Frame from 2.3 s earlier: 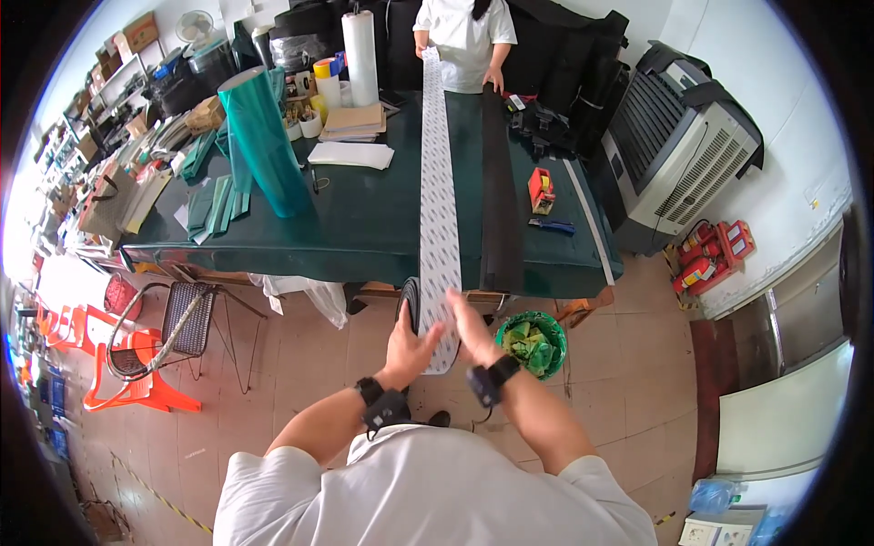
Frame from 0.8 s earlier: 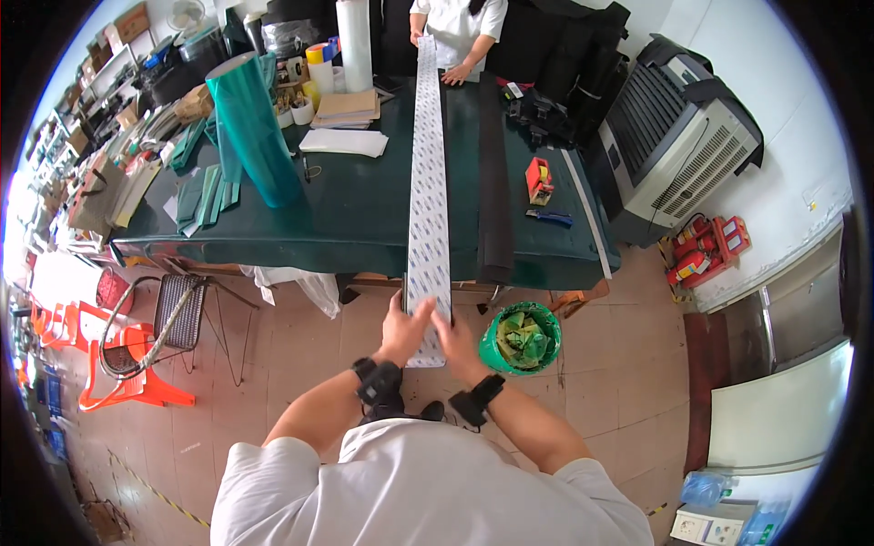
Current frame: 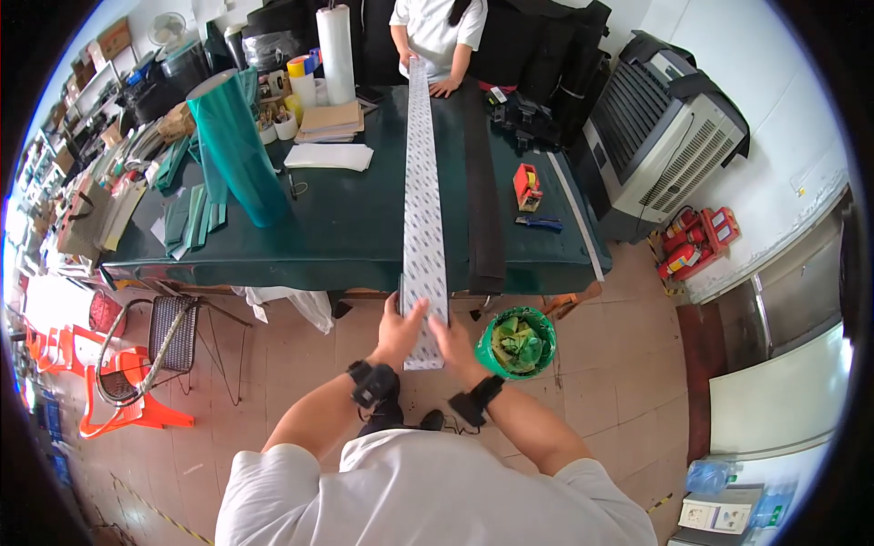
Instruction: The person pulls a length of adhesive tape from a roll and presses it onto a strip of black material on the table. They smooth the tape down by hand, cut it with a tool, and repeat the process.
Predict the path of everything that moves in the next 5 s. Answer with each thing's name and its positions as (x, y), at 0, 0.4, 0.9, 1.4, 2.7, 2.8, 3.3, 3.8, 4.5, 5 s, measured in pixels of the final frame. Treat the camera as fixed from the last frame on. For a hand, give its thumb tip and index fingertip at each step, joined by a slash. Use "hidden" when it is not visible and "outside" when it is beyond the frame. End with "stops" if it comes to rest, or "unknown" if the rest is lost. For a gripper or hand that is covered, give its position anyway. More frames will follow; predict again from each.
left hand: (422, 302)/(403, 297) (435, 326)/(404, 295) (430, 303)/(404, 292) (405, 294)/(402, 273) (398, 253)/(405, 233) (399, 254)/(407, 232) (400, 253)/(408, 232) (401, 254)/(407, 230) (437, 259)/(433, 232) (436, 219)/(434, 199)
right hand: (433, 315)/(431, 300) (438, 282)/(430, 296) (437, 283)/(423, 297) (443, 288)/(437, 301) (421, 302)/(423, 312) (422, 301)/(424, 310) (426, 306)/(427, 313) (427, 305)/(430, 313) (426, 310)/(429, 322) (423, 312)/(427, 322)

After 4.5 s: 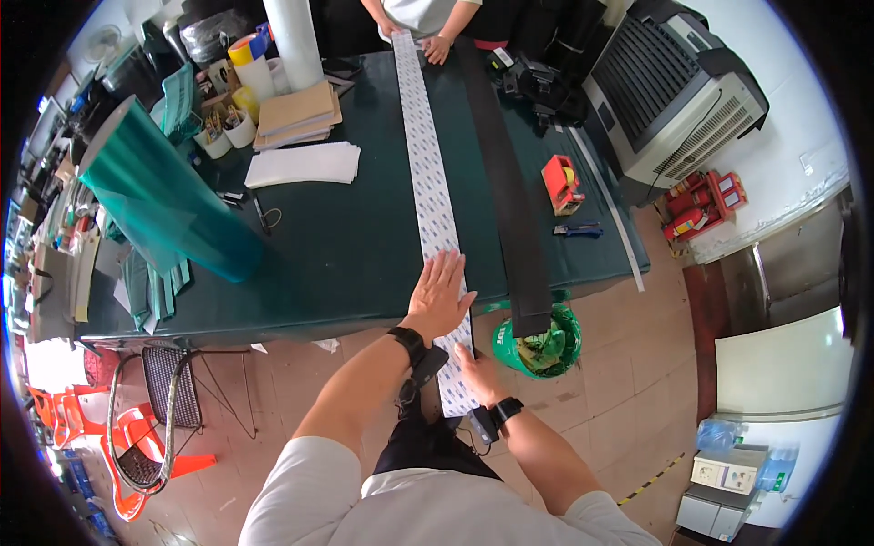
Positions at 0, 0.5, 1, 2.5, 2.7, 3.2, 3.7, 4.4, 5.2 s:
roll of white printed adhesive tape: (455, 374) (450, 377) (455, 383) (473, 408) (473, 411) (482, 417) (473, 417) (467, 425) (467, 408)
left hand: (468, 293)/(459, 257) (456, 233)/(450, 205) (463, 270)/(452, 232) (489, 430)/(454, 399) (465, 400)/(454, 379) (492, 434)/(456, 406) (470, 385)/(465, 375) (468, 401)/(455, 385) (465, 380)/(437, 364)
right hand: (458, 347)/(458, 352) (456, 352)/(457, 354) (458, 353)/(459, 355) (489, 361)/(465, 364) (475, 395)/(477, 373) (509, 373)/(474, 376) (487, 422)/(485, 382) (479, 436)/(477, 402) (482, 420)/(475, 387)

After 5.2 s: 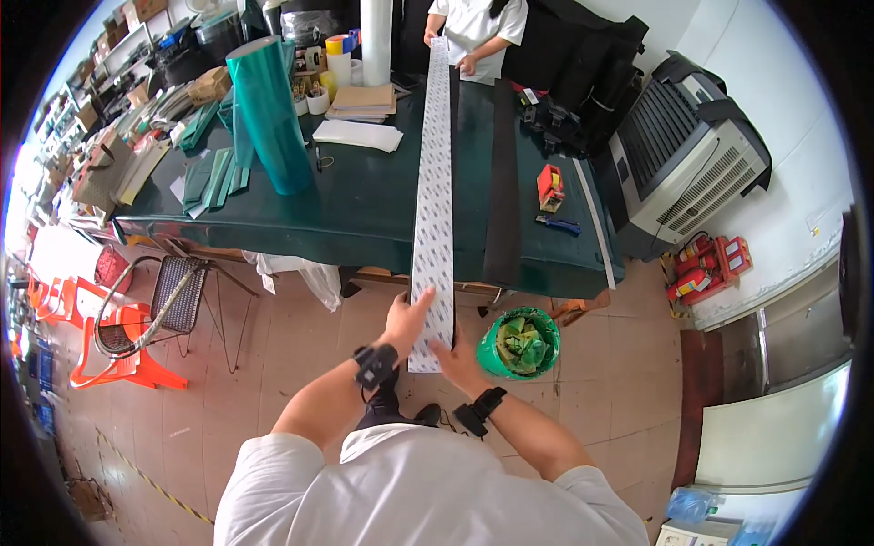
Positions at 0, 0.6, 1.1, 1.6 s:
roll of white printed adhesive tape: (432, 328) (439, 321) (431, 297) (438, 319)
left hand: (435, 296)/(418, 294) (442, 296)/(417, 287) (442, 296)/(420, 277) (427, 223)/(432, 210)
right hand: (441, 329)/(443, 309) (451, 300)/(441, 302) (457, 263)/(440, 276) (459, 282)/(450, 296)

